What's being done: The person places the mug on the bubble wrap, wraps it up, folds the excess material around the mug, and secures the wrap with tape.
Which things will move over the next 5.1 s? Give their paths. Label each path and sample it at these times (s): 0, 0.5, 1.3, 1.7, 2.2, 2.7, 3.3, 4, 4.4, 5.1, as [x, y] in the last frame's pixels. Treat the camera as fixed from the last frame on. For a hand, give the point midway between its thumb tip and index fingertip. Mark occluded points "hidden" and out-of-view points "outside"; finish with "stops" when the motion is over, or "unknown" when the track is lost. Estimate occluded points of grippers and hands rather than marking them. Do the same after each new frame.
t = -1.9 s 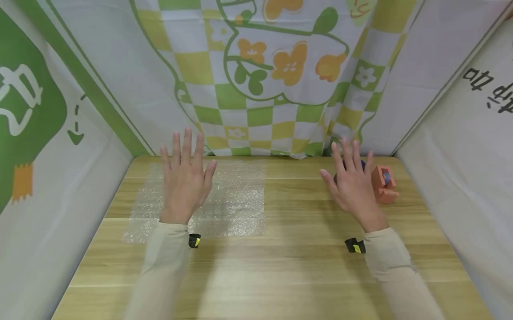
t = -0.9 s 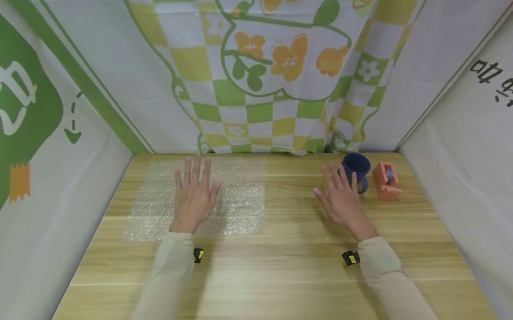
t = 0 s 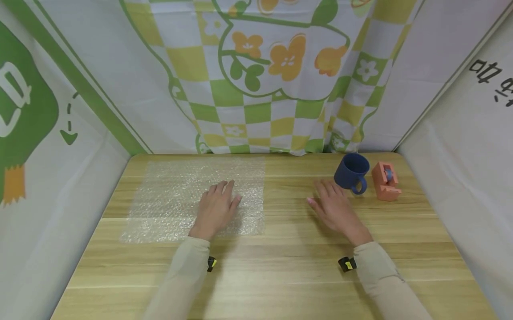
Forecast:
clear bubble wrap sheet: [198, 198] [198, 198] [198, 198] [199, 199] [209, 201] [230, 202] [248, 204] [255, 206] stops
left hand: [230, 188] [244, 206] [252, 220] [251, 218] [264, 221] [285, 223] [302, 227] [311, 228] [295, 224] [261, 208]
right hand: [304, 190] [299, 195] [291, 208] [290, 210] [295, 211] [312, 212] [330, 216] [330, 220] [320, 220] [310, 223]

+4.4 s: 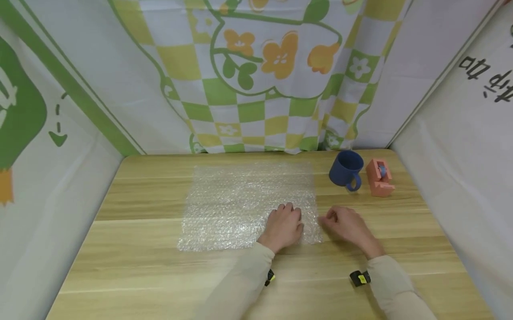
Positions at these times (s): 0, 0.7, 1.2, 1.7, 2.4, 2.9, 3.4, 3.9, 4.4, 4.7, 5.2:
clear bubble wrap sheet: [252, 204] [254, 204] [252, 204] [258, 204] [269, 201] stops
left hand: [291, 222] [256, 206] [235, 204] [221, 207] [230, 208] [235, 217] stops
right hand: [315, 217] [306, 221] [304, 223] [310, 216] [319, 216] [321, 216] [329, 212] [343, 190] [343, 177] stops

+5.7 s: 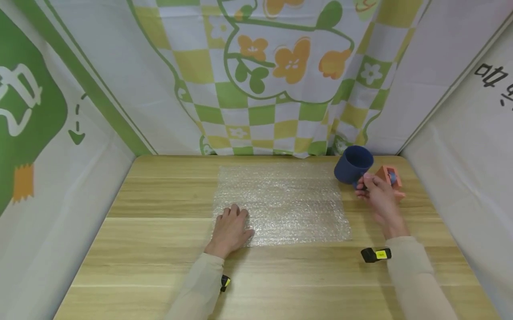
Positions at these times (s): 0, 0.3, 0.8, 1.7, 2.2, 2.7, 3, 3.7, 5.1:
dark blue mug: [354, 165] [329, 172] [295, 183] [281, 187] [281, 188] stops
right hand: [352, 177] [330, 184] [298, 195] [282, 199] [286, 195] [283, 182] [272, 178] [270, 176] [324, 227]

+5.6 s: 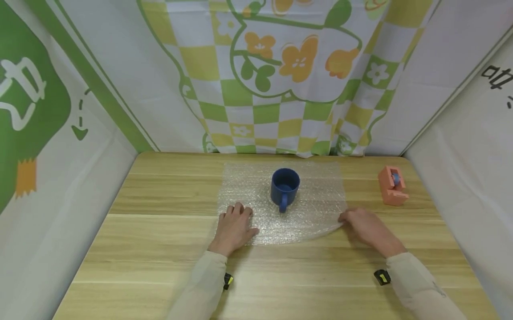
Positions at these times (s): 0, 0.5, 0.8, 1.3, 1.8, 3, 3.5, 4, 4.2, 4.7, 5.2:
clear bubble wrap sheet: [282, 208] [284, 211] [284, 211] [278, 209] [270, 206] [267, 202] stops
left hand: [249, 221] [250, 223] [250, 223] [250, 223] [250, 223] [250, 223] [251, 223] [235, 195] [225, 181] [231, 174] [249, 172]
right hand: [334, 220] [340, 223] [335, 211] [319, 187] [286, 169] [267, 176] [269, 188] stops

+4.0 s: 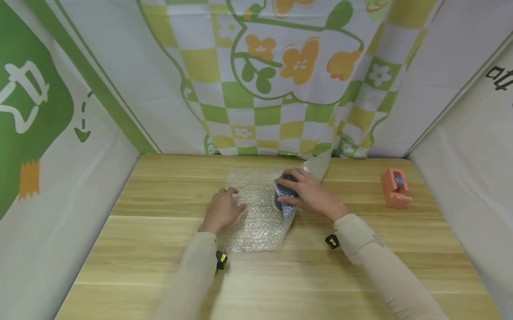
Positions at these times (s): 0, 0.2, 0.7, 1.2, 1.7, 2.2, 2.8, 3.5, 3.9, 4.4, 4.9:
clear bubble wrap sheet: [270, 205] [270, 205] [271, 204] [271, 204] [274, 203] [278, 202] [287, 196] [294, 190] [294, 190] [296, 195] [296, 196]
dark blue mug: [285, 194] [285, 194] [285, 193] [285, 194] [285, 193] [288, 194] [292, 190] [293, 185] [293, 186] [295, 188] [294, 193]
left hand: [236, 197] [226, 183] [232, 176] [250, 174] [263, 170] [271, 179] [284, 196] [288, 181] [287, 181] [290, 186] [290, 191]
right hand: [270, 190] [270, 190] [270, 189] [269, 189] [269, 189] [277, 183] [298, 183] [299, 195] [298, 196] [306, 202] [306, 206]

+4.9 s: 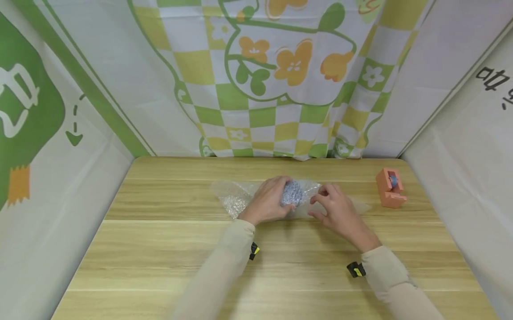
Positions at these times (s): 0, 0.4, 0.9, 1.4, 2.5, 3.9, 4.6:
right hand: [302, 207] [300, 204] [297, 192] [296, 196] [299, 193] [299, 189] [297, 187]

